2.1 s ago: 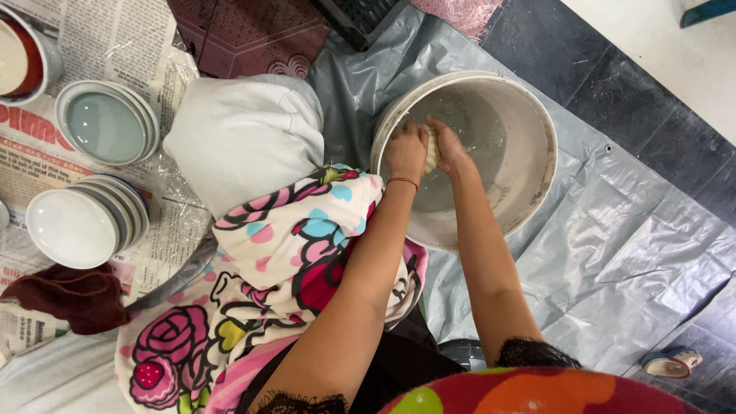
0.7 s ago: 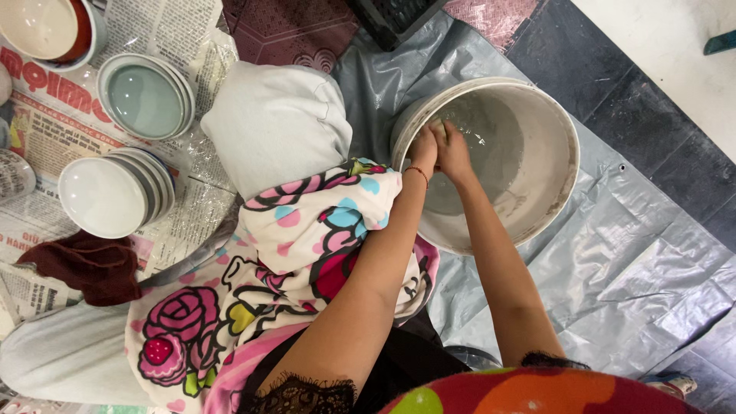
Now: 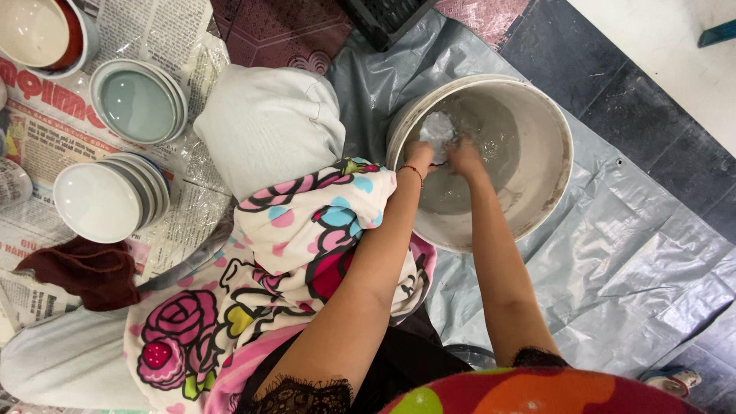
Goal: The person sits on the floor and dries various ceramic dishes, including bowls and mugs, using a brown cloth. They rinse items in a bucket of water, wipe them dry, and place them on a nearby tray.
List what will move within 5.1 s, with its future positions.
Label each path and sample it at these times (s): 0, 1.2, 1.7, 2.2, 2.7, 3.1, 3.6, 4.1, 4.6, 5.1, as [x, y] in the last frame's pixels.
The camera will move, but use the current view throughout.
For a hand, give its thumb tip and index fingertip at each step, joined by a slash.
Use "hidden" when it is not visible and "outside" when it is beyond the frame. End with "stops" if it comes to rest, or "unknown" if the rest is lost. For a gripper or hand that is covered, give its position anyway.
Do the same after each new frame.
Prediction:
fluted cream bowl with blue rim: [437, 131] [506, 164] [489, 224] [107, 387] [117, 357] [121, 328] [123, 310] [111, 383] hidden hidden
brown cloth: [85, 270] [85, 270] [85, 270] [85, 270] [136, 263] [185, 250] [177, 295] [136, 296] [208, 200] [195, 252]
left hand: [432, 141]/[430, 144] [477, 162]/[491, 140] [316, 310]/[280, 321] [104, 348]/[68, 342] [63, 391]/[73, 347] [84, 351]/[88, 326] [77, 402]/[64, 376] outside/[5, 406] outside [77, 376]/[82, 344]
right hand: [444, 137]/[454, 131] [505, 186]/[517, 159] [478, 253]/[461, 207] [146, 377]/[109, 351] [136, 348]/[108, 337] [121, 327]/[115, 314] [138, 312]/[127, 302] [110, 371]/[86, 354] [182, 289]/[156, 259] [140, 362]/[108, 332]

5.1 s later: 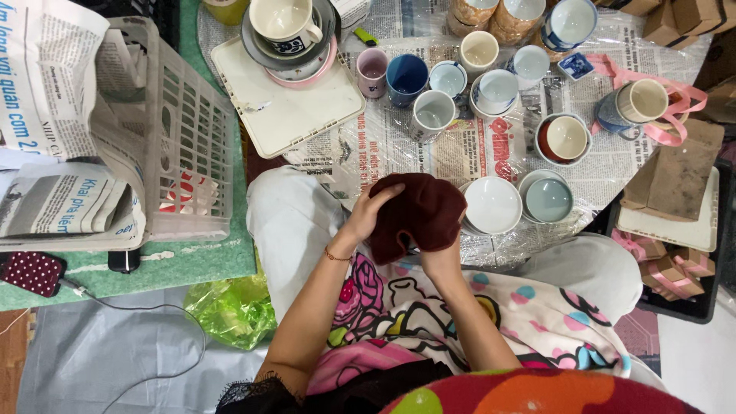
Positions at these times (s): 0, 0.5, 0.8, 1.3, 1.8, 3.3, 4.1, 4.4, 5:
fluted cream bowl with blue rim: hidden hidden [412, 191] [431, 188] hidden [401, 202] [398, 220] [415, 205] [406, 208]
brown cloth: [416, 214] [396, 199] [381, 205] [397, 195] [419, 201] [483, 216] [414, 220] [398, 207] [404, 210]
left hand: [394, 188]/[407, 183] [368, 179]/[400, 172] [369, 173]/[397, 171] [371, 170]/[389, 170] [397, 187]/[401, 198] [380, 171]/[414, 169] [391, 214]/[408, 189] [375, 203]/[398, 183] [383, 194]/[400, 182]
right hand: [413, 222]/[428, 198] [395, 230]/[400, 200] [372, 252]/[384, 211] [382, 237]/[396, 220] [436, 225]/[463, 230] [538, 250]/[555, 232] [424, 206]/[415, 197] [399, 226]/[404, 191] [397, 217]/[401, 187]

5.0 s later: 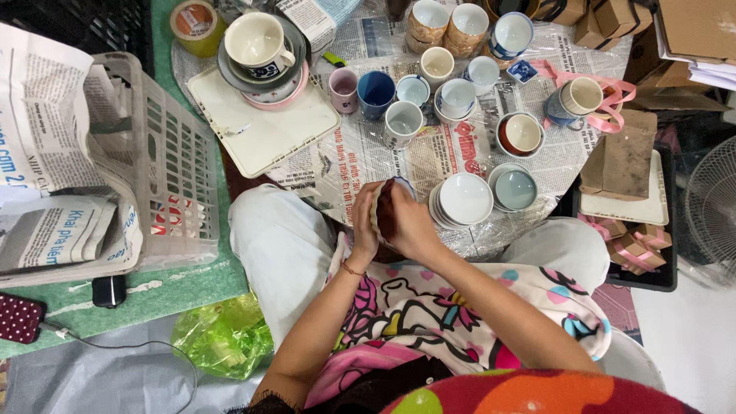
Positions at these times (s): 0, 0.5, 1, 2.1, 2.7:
fluted cream bowl with blue rim: [389, 209] [374, 194] [381, 220] [413, 187] [410, 161]
brown cloth: [386, 212] [429, 184] [419, 208] [449, 206] [442, 201]
left hand: [365, 197]/[381, 185] [359, 193]/[359, 174] [368, 187]/[396, 179] [412, 199]/[424, 187] [378, 169]/[377, 160]
right hand: [381, 218]/[382, 189] [462, 176]/[434, 163] [412, 218]/[435, 178] [438, 196]/[471, 187] [427, 188]/[455, 157]

